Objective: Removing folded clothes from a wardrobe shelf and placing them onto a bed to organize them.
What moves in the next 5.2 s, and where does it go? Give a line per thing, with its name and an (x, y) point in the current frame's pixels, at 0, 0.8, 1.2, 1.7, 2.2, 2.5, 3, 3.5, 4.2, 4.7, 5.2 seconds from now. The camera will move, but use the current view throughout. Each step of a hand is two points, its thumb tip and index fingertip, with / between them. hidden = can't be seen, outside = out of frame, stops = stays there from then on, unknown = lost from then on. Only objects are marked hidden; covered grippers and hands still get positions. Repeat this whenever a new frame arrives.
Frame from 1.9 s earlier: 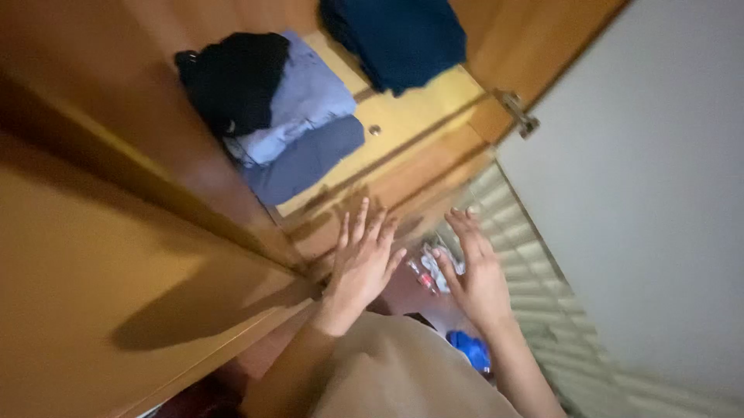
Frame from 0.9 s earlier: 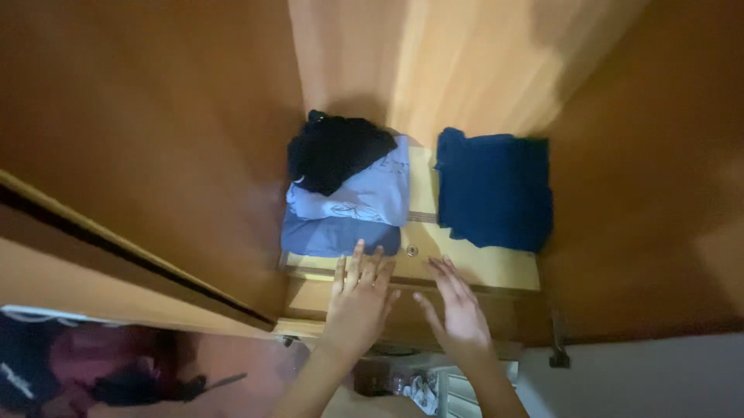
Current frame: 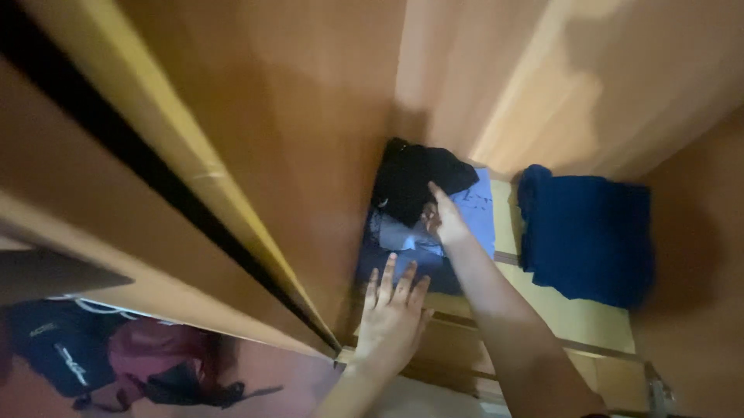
black folded garment: (416, 181) (443, 212) (443, 212) (443, 212) (434, 210) (462, 200) (434, 263) (420, 305) (462, 316) (491, 310) (508, 344)
left hand: (428, 311)/(423, 276) (442, 319)/(431, 288) (440, 322)/(425, 294) (435, 329)/(428, 297) (439, 315)/(428, 288) (448, 309)/(434, 277) (487, 288)/(470, 277) (403, 285)/(404, 263) (440, 290)/(459, 276) (443, 359)/(434, 357) (484, 321)/(471, 286)
right hand: (433, 188)/(429, 184) (432, 234)/(467, 197) (450, 235)/(451, 211) (460, 201)/(474, 210) (445, 189)/(444, 196) (467, 163)/(470, 151) (432, 310)/(427, 265) (438, 390)/(409, 361) (484, 267)/(478, 253) (513, 282)/(503, 254) (549, 357)/(512, 292)

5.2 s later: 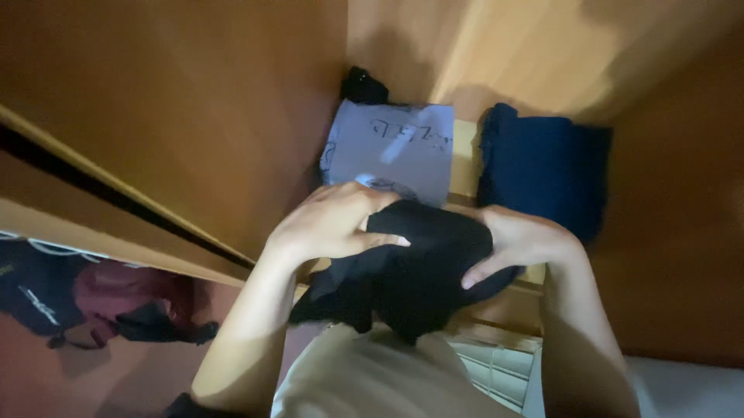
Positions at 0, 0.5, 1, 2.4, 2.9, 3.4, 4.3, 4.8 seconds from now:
black folded garment: (413, 267) (457, 101) (398, 179) (531, 85) (474, 104) outside (414, 178) (419, 165)
left hand: (404, 249)/(398, 216) (373, 67)/(408, 24) (348, 220)/(366, 205) (427, 35)/outside unknown
right hand: (468, 285)/(442, 224) (539, 75)/(560, 41) (444, 226)/(435, 216) (647, 111)/(649, 92) outside outside (481, 200)/(488, 181) (469, 141)/(480, 131)

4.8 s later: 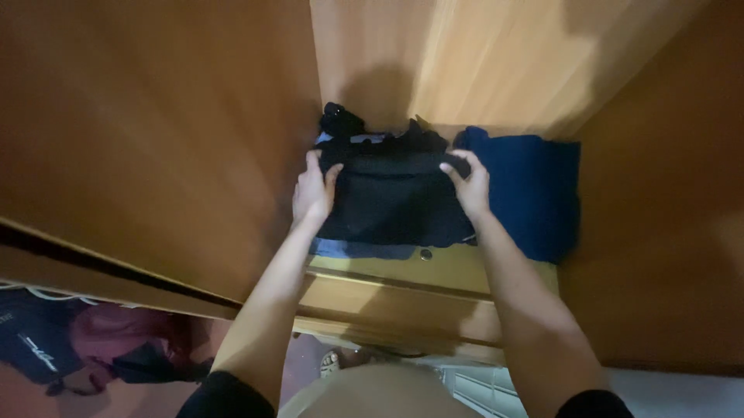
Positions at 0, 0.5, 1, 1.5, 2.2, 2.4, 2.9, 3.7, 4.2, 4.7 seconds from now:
black folded garment: (393, 192) (385, 163) (379, 173) (390, 168) (416, 213) (402, 207) (397, 205) (401, 197) (422, 197) (403, 67)
left hand: (337, 164)/(318, 152) (328, 119)/(308, 106) (333, 222)/(351, 188) (360, 212)/(330, 171) (349, 157)/(336, 117) (347, 122)/(330, 89) (377, 173)/(350, 159) (358, 157)/(340, 102) (358, 141)/(365, 136) outside
right hand: (441, 165)/(451, 155) (436, 121)/(448, 97) (383, 240)/(398, 189) (378, 195)/(371, 173) (462, 142)/(474, 110) (435, 119)/(446, 98) (421, 131)/(422, 120) (438, 147)/(437, 127) (477, 133)/(476, 104) (503, 6)/outside

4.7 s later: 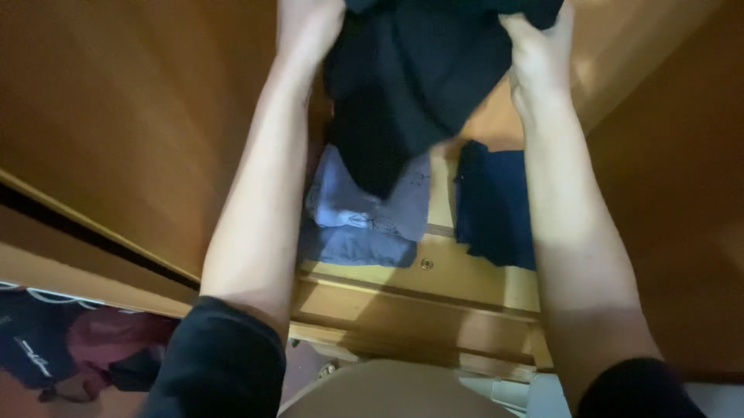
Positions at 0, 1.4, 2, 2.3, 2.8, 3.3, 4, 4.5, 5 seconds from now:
black folded garment: (413, 75) (385, 185) (392, 179) (385, 180) (389, 163) (373, 101) (375, 134) (354, 132) (379, 122)
left hand: outside (346, 144)/(335, 143) (370, 161)/(333, 141) (380, 208)/(369, 210) (362, 165)/(380, 178) (350, 125)/(361, 125) (351, 147)/(342, 142) (331, 143)/(333, 164) (347, 140)/(352, 139)
right hand: (507, 22)/outside (421, 156)/(425, 161) (428, 170)/(436, 190) (441, 198)/(434, 219) (419, 160)/(418, 166) (406, 126)/(405, 134) (392, 150)/(378, 145) (379, 143)/(362, 145) (402, 141)/(378, 143)

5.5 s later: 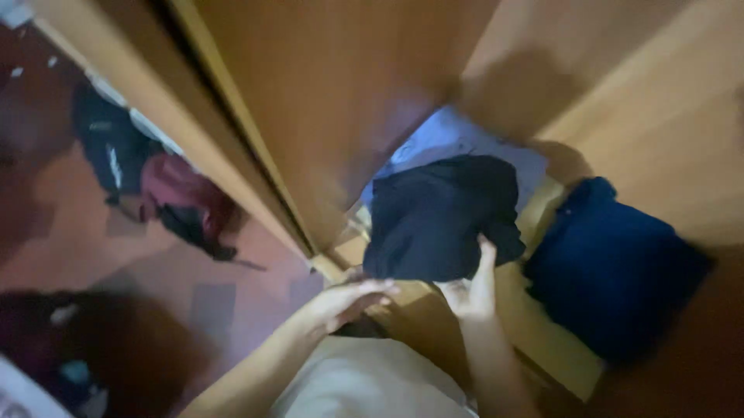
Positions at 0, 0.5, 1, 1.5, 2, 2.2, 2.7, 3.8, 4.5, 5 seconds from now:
black folded garment: (442, 221) (290, 316) (53, 358) outside outside outside outside outside outside outside
left hand: (381, 280)/(391, 277) (217, 330)/(236, 326) outside outside outside outside outside outside outside outside
right hand: (487, 238)/(455, 228) (341, 300)/(329, 293) (108, 280)/(117, 280) outside/(9, 294) outside outside outside outside outside outside

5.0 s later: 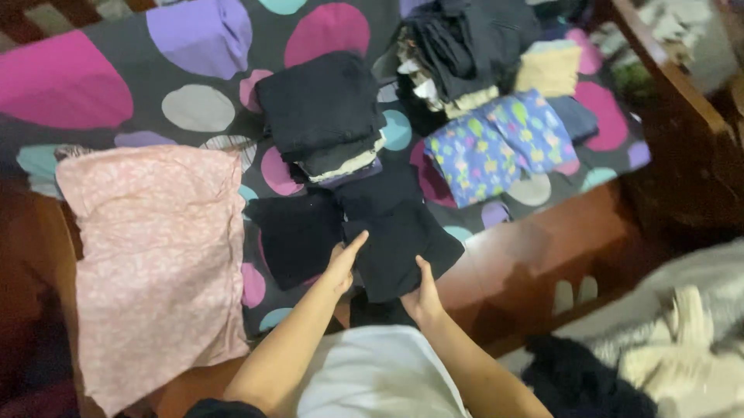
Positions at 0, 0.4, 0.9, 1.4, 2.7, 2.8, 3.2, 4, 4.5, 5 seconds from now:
black folded garment: (401, 250) (388, 199) (391, 195) (390, 200) (387, 189) (387, 189) (387, 189) hidden hidden hidden
left hand: (366, 232)/(360, 231) (366, 198)/(351, 193) (373, 205)/(352, 204) (377, 207)/(354, 211) (375, 239)/(347, 223) (356, 254)/(330, 236) (230, 404)/(177, 399) outside outside outside
right hand: (419, 255)/(402, 251) (408, 205)/(395, 204) (405, 202)/(402, 206) (409, 211)/(425, 222) (383, 229)/(380, 194) (359, 255)/(343, 230) (220, 413)/(179, 400) outside outside outside

